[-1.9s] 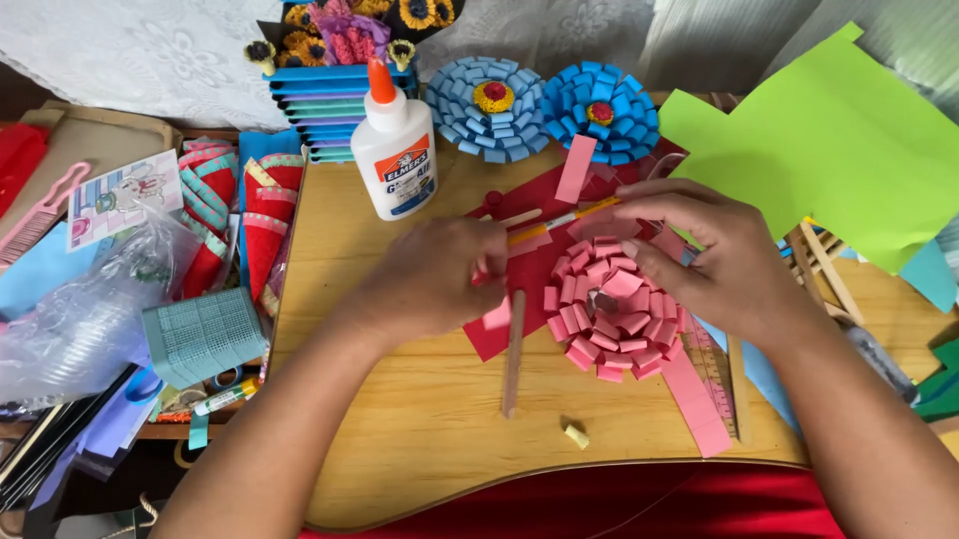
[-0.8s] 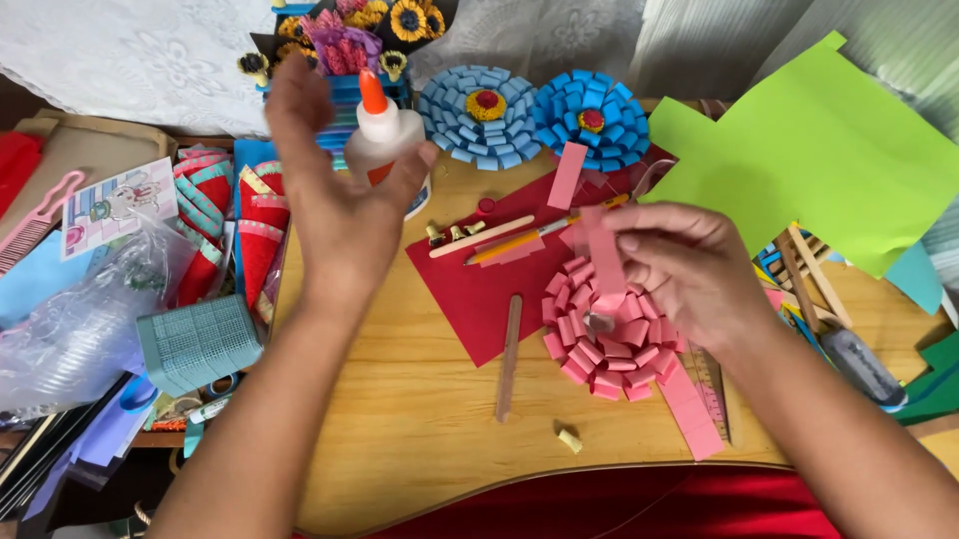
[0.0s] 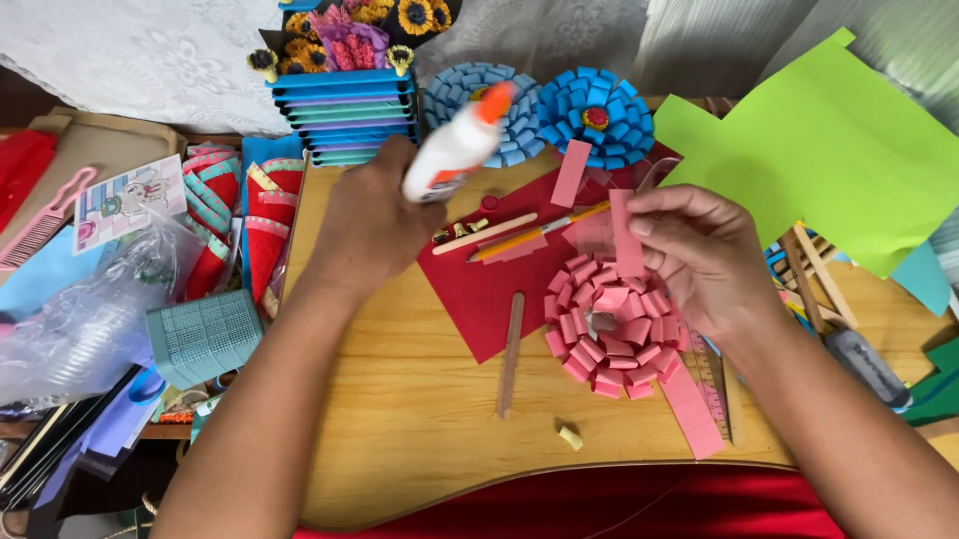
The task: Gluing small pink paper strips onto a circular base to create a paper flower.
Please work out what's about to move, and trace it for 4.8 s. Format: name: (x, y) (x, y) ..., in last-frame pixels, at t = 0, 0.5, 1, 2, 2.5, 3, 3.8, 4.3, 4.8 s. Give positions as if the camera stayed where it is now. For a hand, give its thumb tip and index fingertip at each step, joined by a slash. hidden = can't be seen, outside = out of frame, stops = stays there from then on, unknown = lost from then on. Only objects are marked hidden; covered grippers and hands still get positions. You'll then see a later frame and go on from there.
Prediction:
white glue bottle with orange tip: (448, 153) (419, 149) (425, 127) (433, 139) (431, 140) (435, 141) (432, 152) (364, 137) (408, 139)
small pink paper strip: (626, 234) (620, 227) (591, 246) (554, 278) (554, 278) (554, 279) (577, 252) (599, 223) (615, 218)
left hand: (447, 213)/(427, 172) (400, 152)/(389, 131) (471, 152)/(454, 114) (491, 181)/(476, 149) (489, 181)/(472, 152) (494, 182)/(477, 153) (479, 193)/(399, 120) (418, 162)/(433, 155) (412, 173)/(431, 161)
right hand: (641, 228)/(635, 204) (630, 229)/(634, 201) (599, 258)/(593, 237) (573, 305)/(563, 262) (572, 305)/(561, 264) (573, 306)/(560, 263) (592, 283)/(591, 239) (618, 244)/(608, 206) (624, 236)/(624, 202)

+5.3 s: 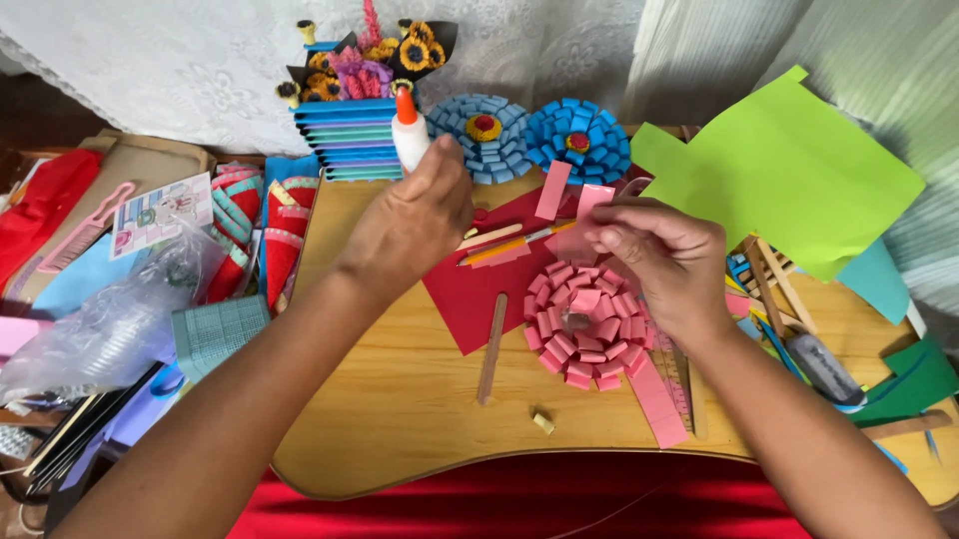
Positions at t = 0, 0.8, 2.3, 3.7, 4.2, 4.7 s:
small pink paper strip: (593, 210) (597, 216) (586, 244) (580, 246) (576, 263) (574, 273)
left hand: (430, 200)/(449, 186) (597, 235)/(587, 228) (574, 250)/(568, 256) (572, 248)/(563, 234) (573, 258)/(563, 257) (567, 263)/(565, 264)
right hand: (601, 230)/(597, 210) (598, 240)/(597, 225) (592, 256)/(612, 211) (582, 260)/(612, 205) (589, 250)/(582, 236) (581, 270)/(581, 271)

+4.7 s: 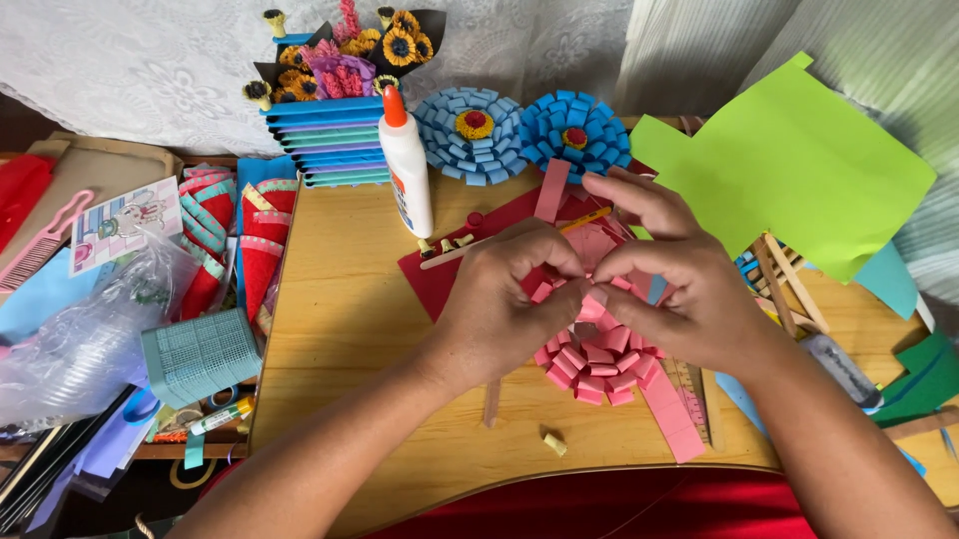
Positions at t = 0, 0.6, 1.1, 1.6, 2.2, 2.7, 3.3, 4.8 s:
small pink paper strip: (589, 292) (597, 268) (595, 273) (596, 263) (594, 262) (593, 268) (590, 254) (583, 298)
left hand: (581, 281)/(581, 284) (590, 292)/(599, 243) (597, 294)/(597, 249) (591, 281)/(588, 251) (599, 282)/(591, 254) (583, 267)/(587, 242) (587, 281)/(595, 233) (577, 278)/(585, 276)
right hand: (596, 287)/(597, 288) (613, 268)/(603, 264) (613, 266)/(609, 271) (612, 259)/(608, 260) (609, 261)/(606, 264) (609, 263)/(607, 258) (606, 258)/(601, 256) (595, 277)/(590, 284)

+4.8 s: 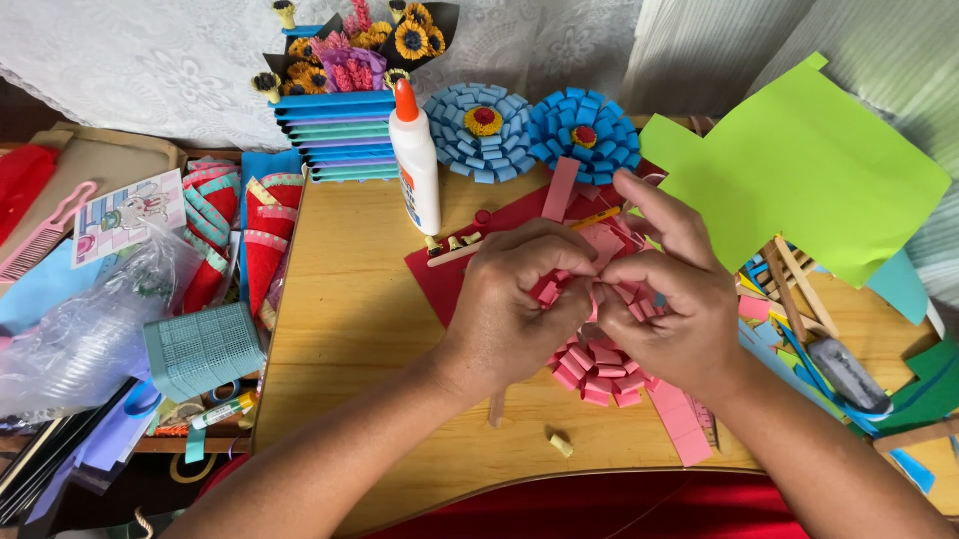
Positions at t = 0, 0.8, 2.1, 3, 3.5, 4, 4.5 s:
small pink paper strip: (593, 298) (600, 301) (596, 270) (596, 274) (599, 281) stops
left hand: (588, 278)/(596, 276) (580, 285)/(595, 282) (584, 253)/(586, 253) (584, 255)/(587, 262) (582, 276)/(586, 268) (579, 275)/(588, 279) (579, 275)/(585, 277)
right hand: (605, 277)/(600, 284) (619, 279)/(608, 285) (613, 277)/(616, 260) (612, 276)/(616, 266) (616, 274)/(616, 272) (610, 277)/(611, 274) (605, 276)/(609, 267)

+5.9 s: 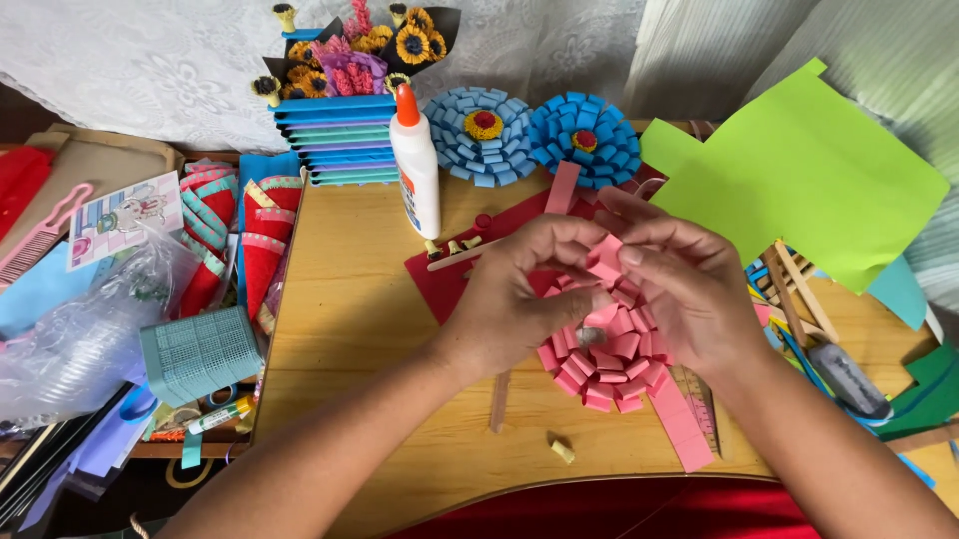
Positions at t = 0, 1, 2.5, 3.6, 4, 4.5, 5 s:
small pink paper strip: (605, 259) (594, 249) (588, 316) (594, 307) (588, 300) (586, 267) (587, 271)
left hand: (606, 295)/(603, 237) (586, 270)/(588, 230) (558, 332)/(573, 327) (575, 314)/(608, 288) (591, 306)/(611, 269) (587, 291)/(600, 241) (573, 286)/(580, 216)
right hand: (624, 258)/(624, 240) (630, 242)/(611, 241) (598, 313)/(595, 289) (603, 299)/(595, 268) (593, 300)/(594, 264) (598, 282)/(598, 242) (599, 277)/(601, 237)

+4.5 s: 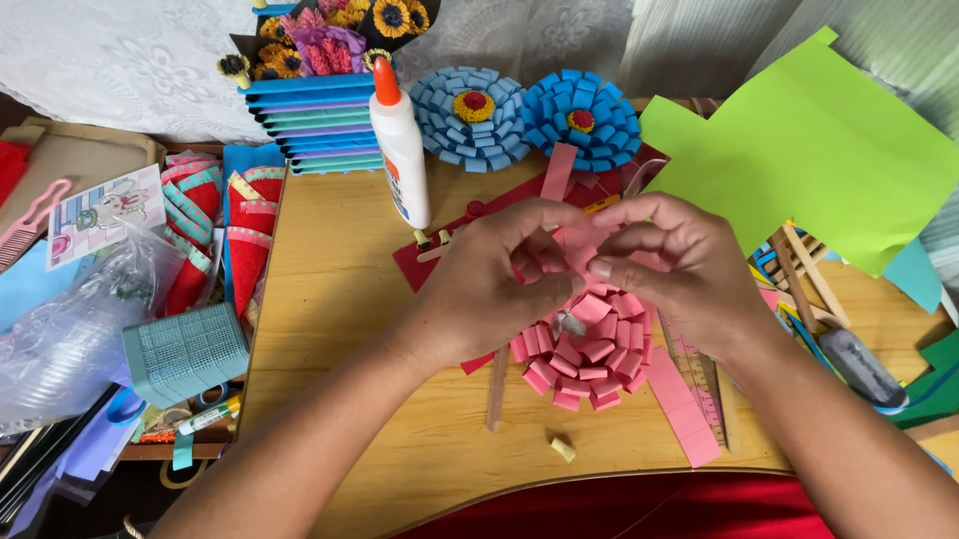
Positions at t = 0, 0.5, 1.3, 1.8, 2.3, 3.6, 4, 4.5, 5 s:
left hand: (582, 280)/(596, 226) (568, 275)/(574, 199) (570, 275)/(572, 197) (573, 273)/(574, 194) (571, 274)/(572, 211) (572, 259)/(561, 208) (565, 270)/(576, 217) (572, 263)/(575, 206) (569, 278)/(577, 229)
right hand: (594, 270)/(594, 227) (595, 264)/(597, 222) (594, 276)/(604, 204) (585, 277)/(597, 205) (585, 279)/(591, 249) (585, 276)/(587, 255) (581, 269)/(593, 273) (589, 276)/(594, 259) (581, 278)/(578, 261)

